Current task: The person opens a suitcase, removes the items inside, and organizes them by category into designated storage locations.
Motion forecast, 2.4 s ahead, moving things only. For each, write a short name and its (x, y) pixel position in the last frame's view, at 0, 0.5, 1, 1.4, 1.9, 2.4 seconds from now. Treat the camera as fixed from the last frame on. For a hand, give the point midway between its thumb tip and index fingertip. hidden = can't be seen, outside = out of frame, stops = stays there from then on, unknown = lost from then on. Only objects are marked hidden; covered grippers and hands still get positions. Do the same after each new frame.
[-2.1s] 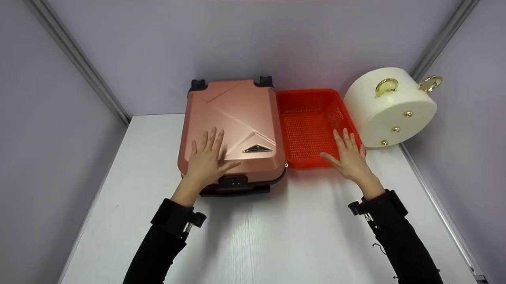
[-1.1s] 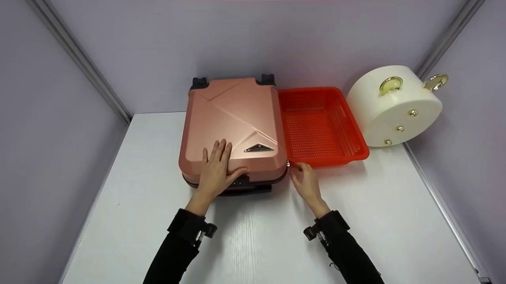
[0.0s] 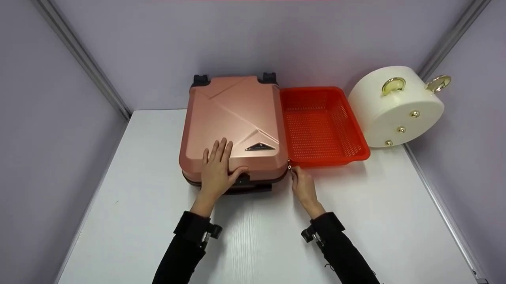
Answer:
left hand: (238, 155) (238, 155) (238, 156) (237, 156) (231, 179) (242, 191)
right hand: (290, 173) (276, 190) (251, 193) (243, 193) (249, 167) (236, 159)

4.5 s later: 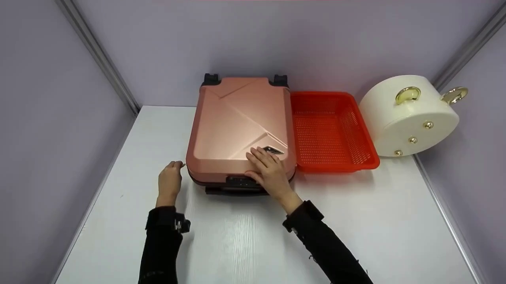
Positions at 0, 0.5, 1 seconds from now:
left hand: (180, 166) (183, 159) (185, 129)
right hand: (245, 164) (245, 163) (257, 177)

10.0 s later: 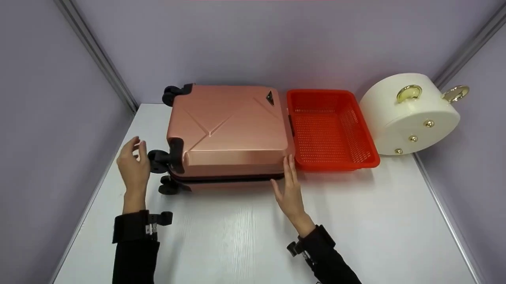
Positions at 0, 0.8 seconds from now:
left hand: (140, 140) (178, 133)

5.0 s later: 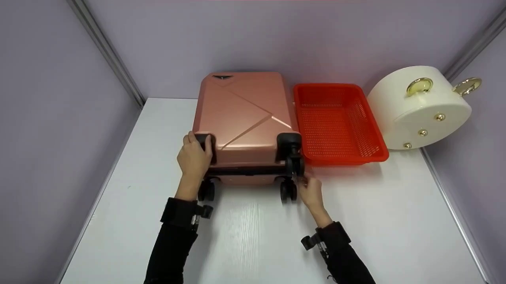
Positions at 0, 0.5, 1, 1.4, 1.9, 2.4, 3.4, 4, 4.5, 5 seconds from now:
left hand: (198, 133) (198, 133) (199, 134) (198, 134) (227, 156) (234, 181) (202, 184) (183, 161) (185, 153) (183, 144)
right hand: (294, 175) (282, 183) (247, 185) (235, 186) (268, 154) (290, 155) (293, 156) (293, 157) (292, 157) (295, 167)

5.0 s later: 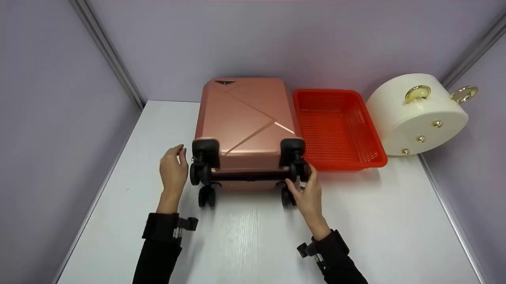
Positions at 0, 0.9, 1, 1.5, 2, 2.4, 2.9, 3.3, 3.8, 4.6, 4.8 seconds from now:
rose-gold hard-shell suitcase: (247, 133) (246, 129) (245, 127) (244, 126) (236, 119) (226, 122) (199, 126) (192, 134) (194, 140) stops
left hand: (185, 147) (262, 158) (261, 157) (256, 151) (225, 134) (177, 127) (114, 130) (105, 157) (111, 182) (115, 175) (157, 158)
right hand: (296, 172) (295, 167) (294, 166) (289, 163) (272, 179) stops

